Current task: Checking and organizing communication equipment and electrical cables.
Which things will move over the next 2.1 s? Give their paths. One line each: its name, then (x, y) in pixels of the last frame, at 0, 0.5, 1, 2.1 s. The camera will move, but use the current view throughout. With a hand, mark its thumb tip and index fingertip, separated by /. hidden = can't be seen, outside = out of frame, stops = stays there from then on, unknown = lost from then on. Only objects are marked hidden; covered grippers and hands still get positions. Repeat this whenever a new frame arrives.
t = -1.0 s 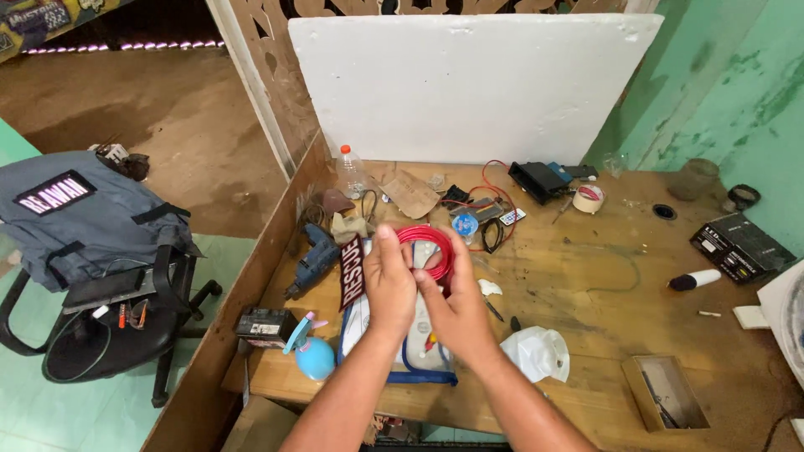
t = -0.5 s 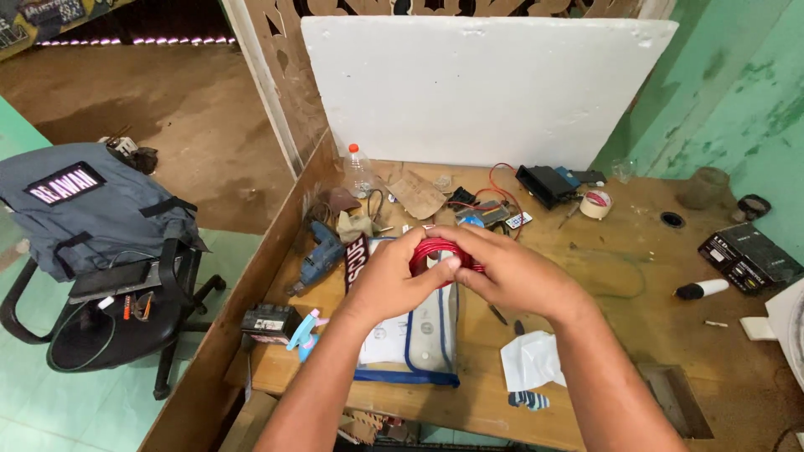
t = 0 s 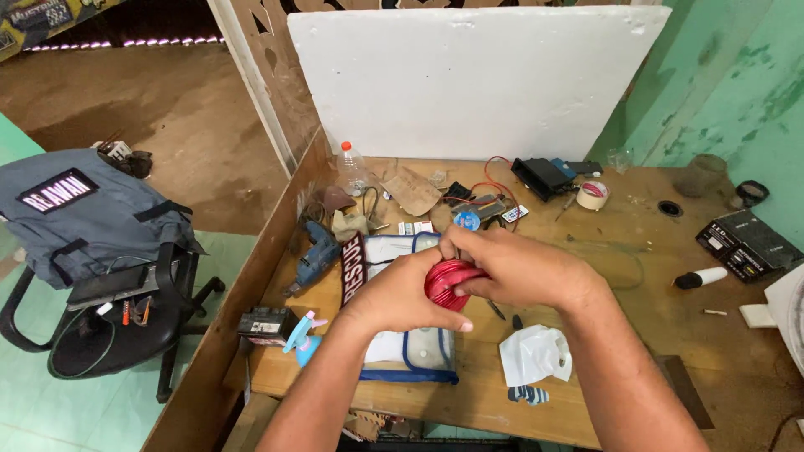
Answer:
coiled red cable: (450, 284) (444, 299) (439, 275) (416, 265)
left hand: (463, 329)/(459, 272) (456, 287)/(467, 278) (430, 267)/(447, 253) (410, 246)/(418, 239)
right hand: (461, 292)/(454, 259) (466, 278)/(464, 268) (462, 255)/(458, 248) (421, 234)/(423, 222)

